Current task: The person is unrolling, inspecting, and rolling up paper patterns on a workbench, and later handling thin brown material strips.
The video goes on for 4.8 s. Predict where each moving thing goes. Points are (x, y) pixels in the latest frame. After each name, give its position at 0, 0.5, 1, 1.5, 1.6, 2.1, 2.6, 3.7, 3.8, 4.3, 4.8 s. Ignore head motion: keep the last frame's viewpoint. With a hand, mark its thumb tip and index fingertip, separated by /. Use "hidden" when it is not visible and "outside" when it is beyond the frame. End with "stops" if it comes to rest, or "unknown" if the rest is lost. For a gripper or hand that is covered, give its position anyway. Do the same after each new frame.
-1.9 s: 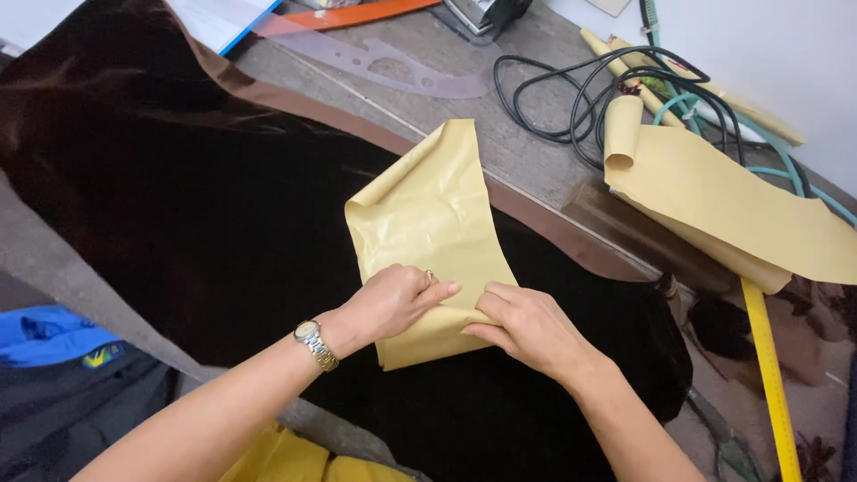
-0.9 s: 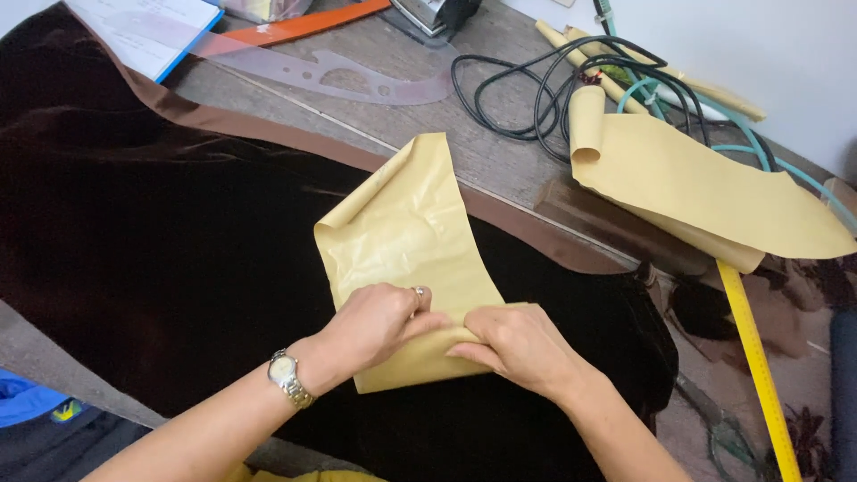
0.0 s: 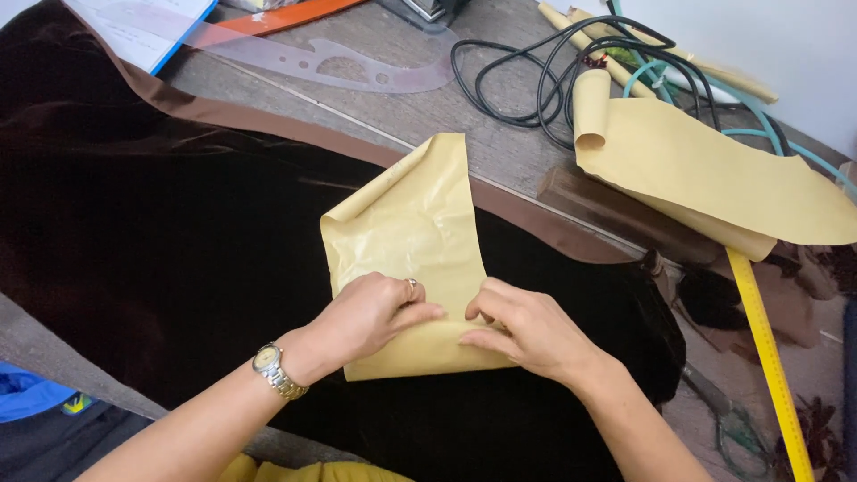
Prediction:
glossy yellow paper pattern: (408, 261) (410, 257) (413, 256) (414, 254) (415, 252) (415, 256) (417, 257) (432, 261) (431, 261) (435, 267) (439, 277)
left hand: (441, 310)/(409, 323) (428, 291)/(397, 311) (437, 317)/(406, 313) (432, 298)/(393, 314) (436, 307)/(398, 314) (433, 333)/(400, 321) (429, 320)/(391, 330) (434, 316)/(399, 305) (437, 313)/(404, 306) (438, 331)/(406, 303) (434, 337)/(413, 300)
right hand: (462, 331)/(482, 322) (463, 334)/(463, 323) (460, 332)/(475, 328) (455, 335)/(465, 322) (458, 330)/(472, 325) (454, 330)/(478, 331) (449, 339)/(474, 337) (490, 313)/(490, 281) (468, 323)/(470, 296) (454, 329)/(482, 326) (452, 324)/(474, 323)

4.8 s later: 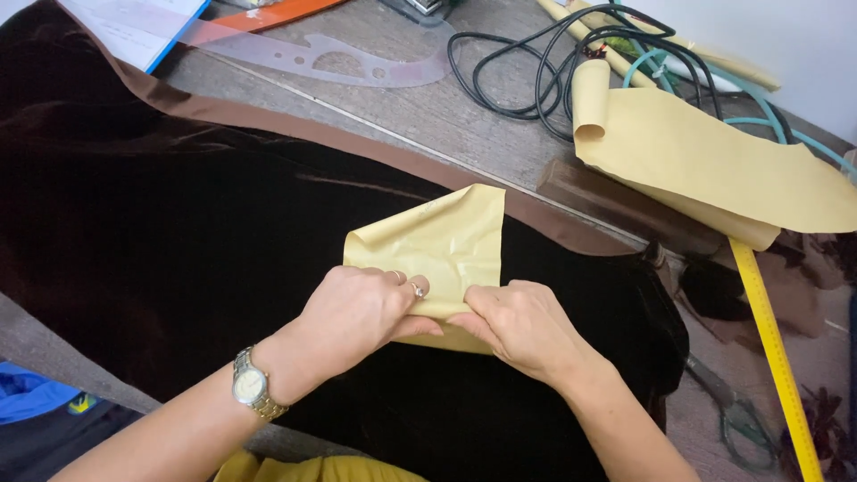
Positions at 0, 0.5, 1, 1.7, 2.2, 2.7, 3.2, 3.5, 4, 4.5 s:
glossy yellow paper pattern: (439, 270) (438, 274) (439, 279) (438, 280) (438, 282) (444, 281) (443, 280) (439, 279) stops
left hand: (435, 330)/(414, 294) (431, 328)/(411, 296) (431, 330)/(410, 298) (433, 319)/(404, 297) (431, 331)/(403, 296) (425, 320)/(398, 288) (426, 309)/(399, 292) (419, 315)/(391, 283) (421, 307)/(391, 286) (425, 311)/(394, 288)
right hand: (453, 317)/(475, 316) (450, 319)/(467, 310) (453, 317)/(473, 311) (453, 320)/(469, 308) (460, 315)/(484, 317) (467, 300)/(493, 315) (464, 306)/(489, 311) (468, 306)/(500, 306) (479, 290)/(485, 289) (459, 312)/(489, 306)

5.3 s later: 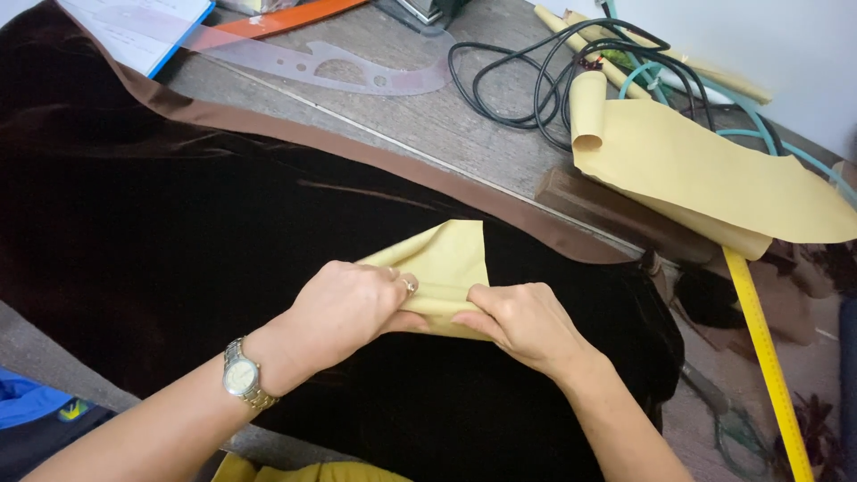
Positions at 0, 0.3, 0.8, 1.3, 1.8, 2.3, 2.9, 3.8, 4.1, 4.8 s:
left hand: (425, 323)/(402, 296) (425, 324)/(402, 297) (424, 320)/(399, 291) (427, 314)/(393, 295) (433, 315)/(386, 298) (440, 308)/(406, 289) (441, 299)/(423, 274) (450, 298)/(418, 278) (445, 304)/(423, 273) (447, 296)/(427, 268)
right hand: (458, 316)/(480, 318) (457, 307)/(480, 314) (444, 318)/(469, 311) (446, 311)/(486, 310) (444, 311)/(480, 302) (450, 304)/(488, 303) (462, 307)/(493, 297) (456, 307)/(493, 306) (463, 288)/(493, 300) (472, 284)/(494, 294)

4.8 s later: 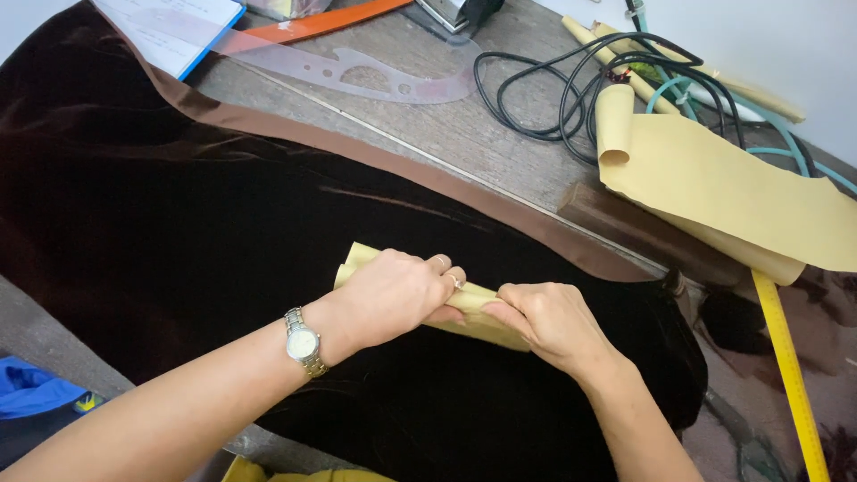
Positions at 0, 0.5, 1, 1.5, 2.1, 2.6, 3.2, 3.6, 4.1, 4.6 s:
glossy yellow paper pattern: (462, 303) (459, 305) (460, 303) (461, 298) (462, 306) (461, 308) (465, 308) (468, 307) (514, 310) (506, 294)
left hand: (462, 320)/(442, 289) (462, 316)/(442, 282) (459, 318)/(447, 279) (460, 323)/(441, 286) (462, 319)/(442, 282) (469, 325)/(442, 297) (467, 329)/(454, 292) (471, 335)/(456, 300) (486, 332)/(472, 316) (478, 322)/(472, 308)
right hand: (487, 308)/(509, 318) (482, 313)/(504, 305) (489, 308)/(512, 316) (486, 315)/(512, 316) (491, 305)/(514, 323) (485, 314)/(504, 321) (488, 323)/(511, 335) (492, 330)/(506, 331) (608, 325)/(608, 302) (811, 467)/(808, 459)

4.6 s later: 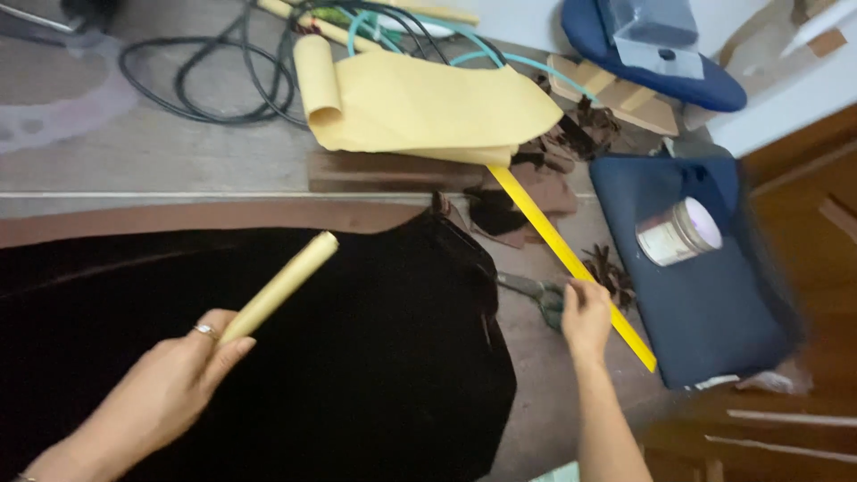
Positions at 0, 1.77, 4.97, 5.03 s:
right hand: (571, 289)/(569, 283) (258, 188)/(247, 180) (570, 125)/(563, 126) (560, 113)/(554, 115)

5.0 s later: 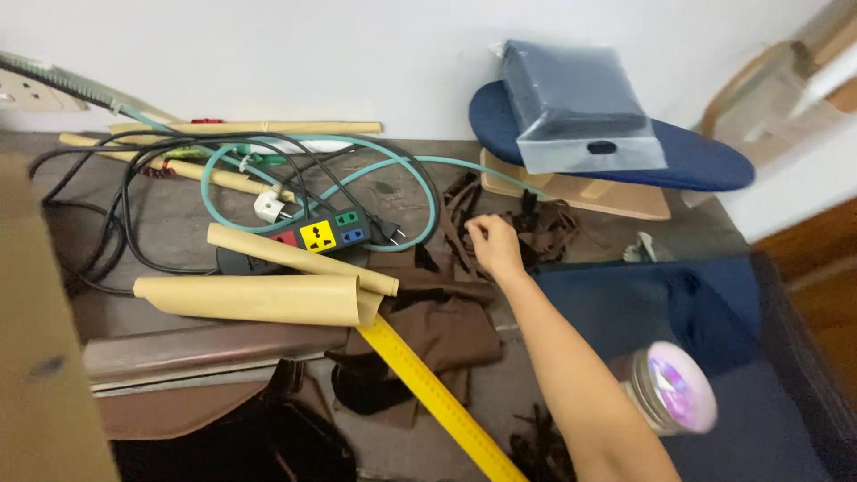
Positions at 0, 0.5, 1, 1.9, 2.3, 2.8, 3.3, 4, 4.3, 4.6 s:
glossy yellow paper pattern: hidden hidden hidden (401, 297) (398, 300) (412, 315) (386, 303) (355, 310) (366, 315) (368, 310)
thin brown fabric strip: (462, 244) (457, 206) (528, 272) (533, 378) (521, 333) stops
thin brown fabric strip: hidden hidden hidden hidden hidden (541, 378) (458, 366) (507, 376) (505, 383) (469, 398)
right hand: (471, 229)/(468, 229) (463, 194)/(465, 194) (549, 233)/(559, 224) (536, 373)/(530, 374) (560, 389)/(572, 388) (538, 376)/(535, 379) (473, 372)/(467, 362) (617, 420)/(608, 409) (598, 414)/(587, 405) (622, 411)/(601, 406)

